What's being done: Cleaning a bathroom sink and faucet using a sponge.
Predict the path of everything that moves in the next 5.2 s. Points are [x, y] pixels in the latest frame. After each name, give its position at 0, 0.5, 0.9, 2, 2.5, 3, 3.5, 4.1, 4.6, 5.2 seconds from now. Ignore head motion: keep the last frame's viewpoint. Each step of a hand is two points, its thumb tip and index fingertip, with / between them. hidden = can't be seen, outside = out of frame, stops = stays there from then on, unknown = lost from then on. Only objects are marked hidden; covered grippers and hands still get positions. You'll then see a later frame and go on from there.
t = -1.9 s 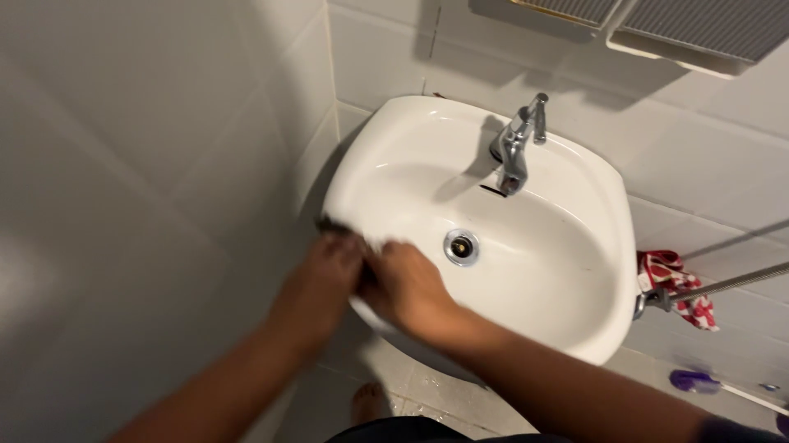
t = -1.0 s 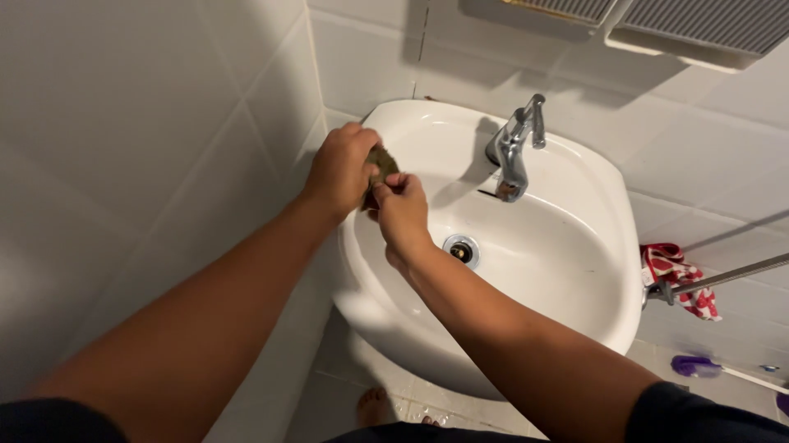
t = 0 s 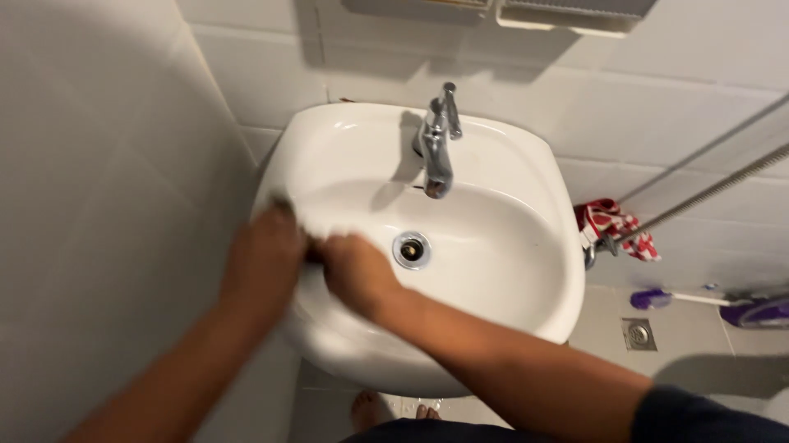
worn olive-green scouring sponge: [296, 229] [442, 239] [467, 273] [446, 293] [414, 256] [437, 230] [393, 232] [468, 238] [523, 242] [558, 239]
left hand: [296, 250]/[302, 242] [436, 282]/[434, 268] [456, 303]/[454, 292] [441, 316]/[427, 306] [404, 279]/[399, 279] [443, 252]/[443, 239] [399, 255]/[394, 238] [461, 272]/[467, 231] [516, 253]/[519, 248] [550, 244]/[533, 242]
right hand: [334, 261]/[316, 257] [458, 282]/[451, 257] [478, 311]/[473, 294] [451, 324]/[454, 320] [406, 293]/[416, 276] [451, 270]/[452, 253] [415, 278]/[414, 274] [486, 281]/[481, 274] [529, 288]/[534, 276] [575, 268]/[548, 260]

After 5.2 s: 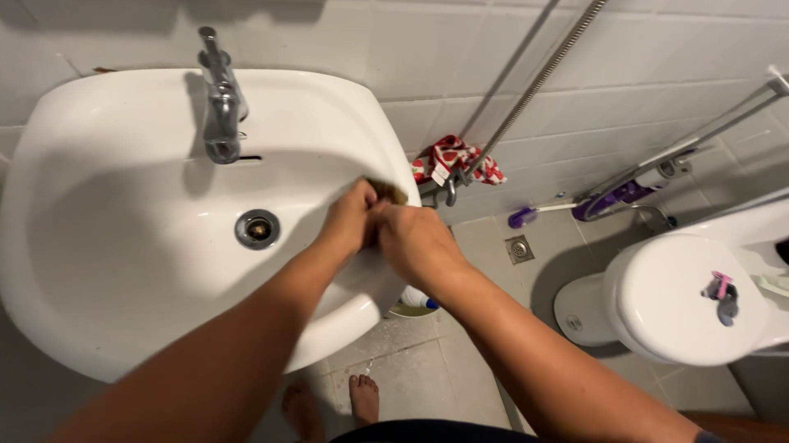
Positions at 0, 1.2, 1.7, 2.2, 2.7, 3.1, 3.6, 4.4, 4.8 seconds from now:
worn olive-green scouring sponge: [383, 197] [318, 306] [249, 286] [213, 224] [107, 235] [51, 189] [130, 129] [116, 176] [220, 148]
left hand: [387, 203]/[373, 204] [320, 315]/[317, 312] [247, 305]/[240, 306] [200, 238]/[199, 235] [82, 238]/[78, 240] [6, 184]/[20, 170] [123, 154]/[137, 145] [91, 174]/[86, 165] [220, 132]/[222, 139]
right hand: [389, 224]/[368, 220] [328, 301]/[335, 283] [255, 308]/[256, 284] [204, 254]/[204, 245] [98, 277]/[96, 265] [55, 221]/[51, 175] [125, 190]/[107, 142] [180, 201]/[167, 184] [234, 165]/[213, 169]

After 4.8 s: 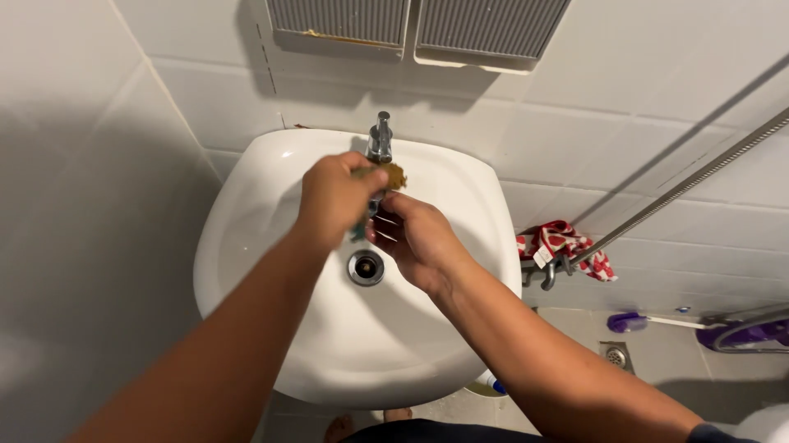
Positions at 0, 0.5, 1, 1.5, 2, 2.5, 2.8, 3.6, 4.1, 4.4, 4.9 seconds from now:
worn olive-green scouring sponge: [380, 185] [386, 192] [371, 206] [391, 188] [398, 177] [391, 177] [389, 186] [395, 196] [379, 209] [381, 172] [380, 158]
left hand: [384, 174]/[381, 178] [381, 183]/[379, 190] [380, 195]/[378, 200] [395, 187]/[395, 188] [383, 172]/[384, 176] [383, 160]/[385, 161] [383, 202]/[382, 188] [392, 212]/[400, 190] [384, 168]/[388, 170] [366, 147]/[368, 155] [369, 133]/[373, 138]
right hand: [388, 199]/[372, 199] [395, 199]/[388, 203] [398, 194]/[391, 188] [410, 199]/[410, 197] [408, 185]/[408, 186] [408, 174]/[410, 174] [399, 205]/[406, 205] [404, 199]/[404, 196] [398, 169]/[393, 167] [402, 163]/[398, 153] [399, 165]/[390, 152]

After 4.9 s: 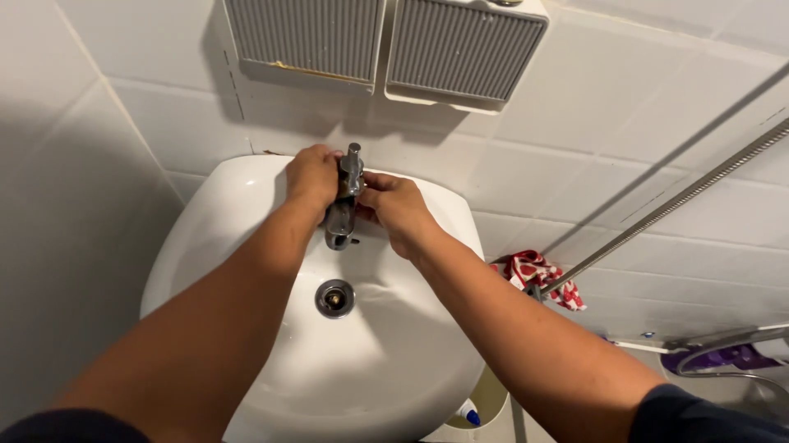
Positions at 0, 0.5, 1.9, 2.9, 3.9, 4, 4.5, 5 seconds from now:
worn olive-green scouring sponge: [341, 185] [335, 189] [363, 193] [360, 212] [356, 210] [354, 212] [347, 213] [364, 205]
left hand: [331, 159]/[335, 164] [321, 167]/[324, 173] [342, 196]/[338, 190] [354, 189]/[350, 190] [344, 188]/[334, 194] [343, 192]/[331, 197] [326, 184]/[328, 193] [328, 206]/[338, 207]
right hand: [359, 192]/[351, 179] [355, 198]/[344, 186] [384, 194]/[384, 190] [366, 201]/[356, 197] [367, 192]/[355, 195] [364, 194]/[352, 194] [361, 186]/[348, 185] [365, 174]/[351, 170]

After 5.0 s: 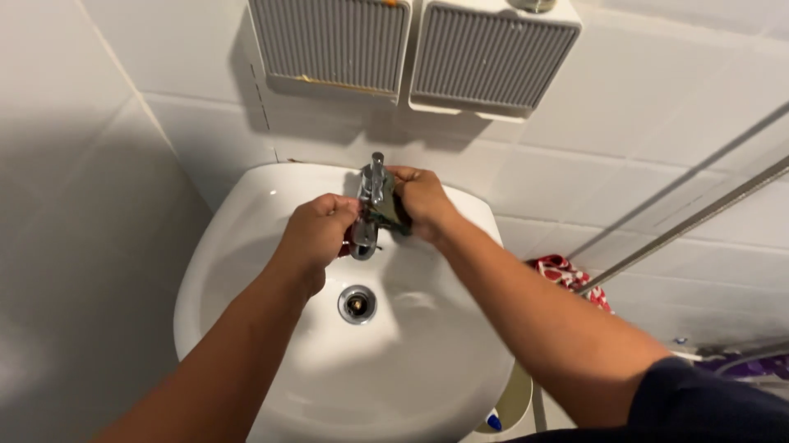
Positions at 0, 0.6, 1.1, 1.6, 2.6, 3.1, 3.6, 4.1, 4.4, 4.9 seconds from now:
worn olive-green scouring sponge: [388, 207] [369, 204] [384, 194] [381, 211] [404, 193] [486, 230] [499, 224] [491, 203] [521, 284] [440, 207]
left hand: [353, 208]/[362, 209] [353, 209]/[361, 213] [355, 182]/[359, 177] [363, 176]/[361, 179] [428, 254]/[423, 252] [464, 219]/[464, 217] [489, 213]/[484, 215] [482, 193]/[477, 194] [514, 277]/[513, 276] [428, 217]/[427, 202]
right hand: [389, 175]/[374, 170] [365, 174]/[365, 159] [380, 155]/[367, 149] [385, 188]/[375, 179] [400, 204]/[409, 187] [481, 248]/[479, 232] [507, 224]/[505, 211] [496, 199]/[493, 194] [527, 287]/[528, 271] [441, 223]/[439, 210]

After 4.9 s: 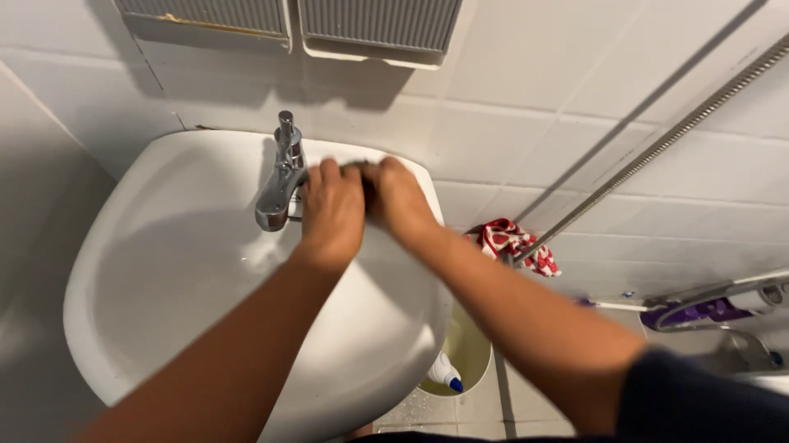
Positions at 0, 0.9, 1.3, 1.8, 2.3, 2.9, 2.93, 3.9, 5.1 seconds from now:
worn olive-green scouring sponge: [364, 181] [376, 249] [316, 264] [295, 275] [278, 265] [341, 288] [344, 280] [440, 243] [107, 337]
left hand: [351, 192]/[351, 175] [381, 307]/[389, 256] [305, 270]/[299, 262] [290, 269]/[291, 265] [281, 276]/[278, 275] [335, 305]/[349, 288] [334, 302]/[348, 289] [440, 251]/[435, 254] [105, 355]/[143, 329]
right hand: [364, 198]/[362, 184] [405, 259]/[390, 239] [344, 278]/[338, 279] [292, 303]/[294, 294] [290, 314]/[282, 296] [343, 311]/[349, 301] [344, 308]/[351, 300] [443, 278]/[448, 270] [89, 372]/[111, 368]

